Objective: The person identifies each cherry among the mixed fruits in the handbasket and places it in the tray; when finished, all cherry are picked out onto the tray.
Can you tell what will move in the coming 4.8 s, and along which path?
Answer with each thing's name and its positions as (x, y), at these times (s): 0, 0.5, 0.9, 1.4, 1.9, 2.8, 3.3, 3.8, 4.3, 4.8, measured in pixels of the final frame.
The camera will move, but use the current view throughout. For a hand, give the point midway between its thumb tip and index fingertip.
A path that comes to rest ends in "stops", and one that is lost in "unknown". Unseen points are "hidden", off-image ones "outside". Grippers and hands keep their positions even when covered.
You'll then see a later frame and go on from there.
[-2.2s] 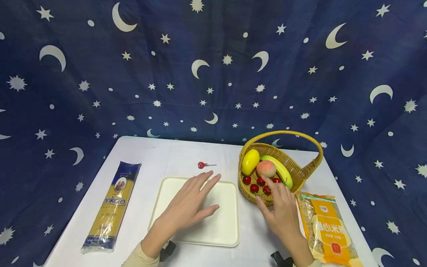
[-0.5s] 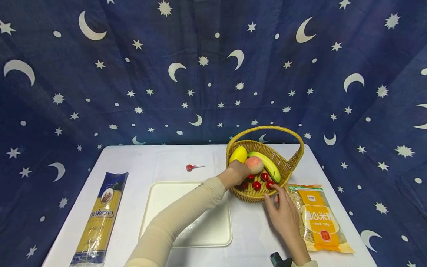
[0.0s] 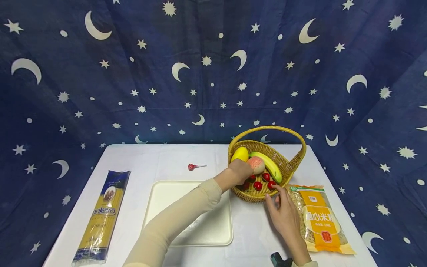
red cherry with stem: hidden hidden (229, 177) (202, 184) (181, 186) (166, 195) stops
left hand: (245, 179) (248, 180) (234, 178) (207, 184) (187, 186) (169, 196) (171, 196) (177, 190) (196, 182) (225, 177)

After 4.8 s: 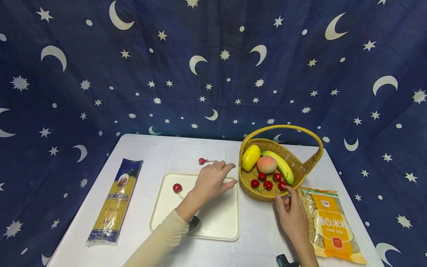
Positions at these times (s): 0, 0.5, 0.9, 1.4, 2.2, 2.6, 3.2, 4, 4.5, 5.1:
red cherry with stem: (255, 183) (255, 183) hidden hidden hidden hidden (251, 173) (218, 176) (196, 179) (191, 185)
left hand: (236, 174) (260, 179) (266, 182) (260, 187) (259, 188) (262, 183) (256, 177) (222, 179) (200, 181) (195, 187)

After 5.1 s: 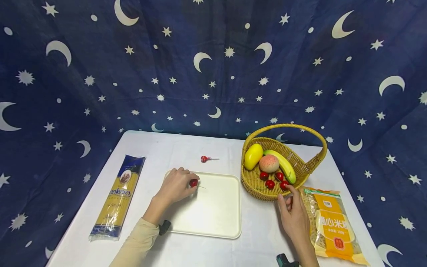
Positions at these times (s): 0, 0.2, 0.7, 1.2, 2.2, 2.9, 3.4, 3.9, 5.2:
left hand: (197, 185) (197, 187) (197, 184) (199, 183) (236, 176) (261, 172) (275, 178) (280, 184) (274, 181)

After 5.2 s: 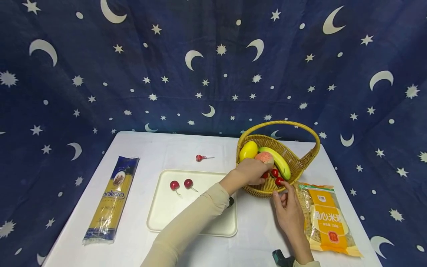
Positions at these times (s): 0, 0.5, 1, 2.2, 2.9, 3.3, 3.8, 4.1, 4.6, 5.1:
red cherry with stem: (265, 175) (258, 172) (230, 168) (209, 181) stops
left hand: (269, 178) (262, 173) (234, 169) (209, 180) (212, 181) (214, 179) (224, 174) (237, 172) (255, 172) (267, 173)

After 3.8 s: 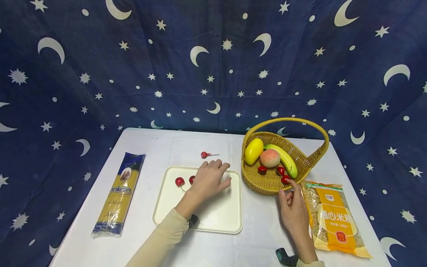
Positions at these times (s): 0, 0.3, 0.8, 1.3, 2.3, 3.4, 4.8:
red cherry with stem: (262, 170) (262, 170) (262, 170) hidden hidden (263, 167) (200, 174)
left hand: (230, 172) (242, 169) (261, 170) (273, 171) (266, 175) (266, 170) (204, 175)

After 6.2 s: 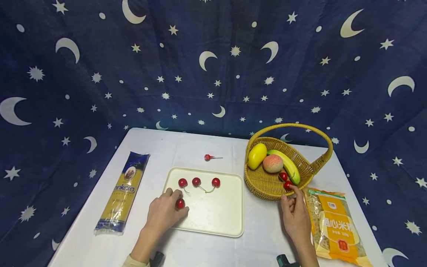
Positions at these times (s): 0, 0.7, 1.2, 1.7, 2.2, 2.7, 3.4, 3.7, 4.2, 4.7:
left hand: (184, 203) (194, 193) (218, 185) (252, 182) (275, 184) (285, 180) (284, 182) (281, 184) (279, 184) (283, 183)

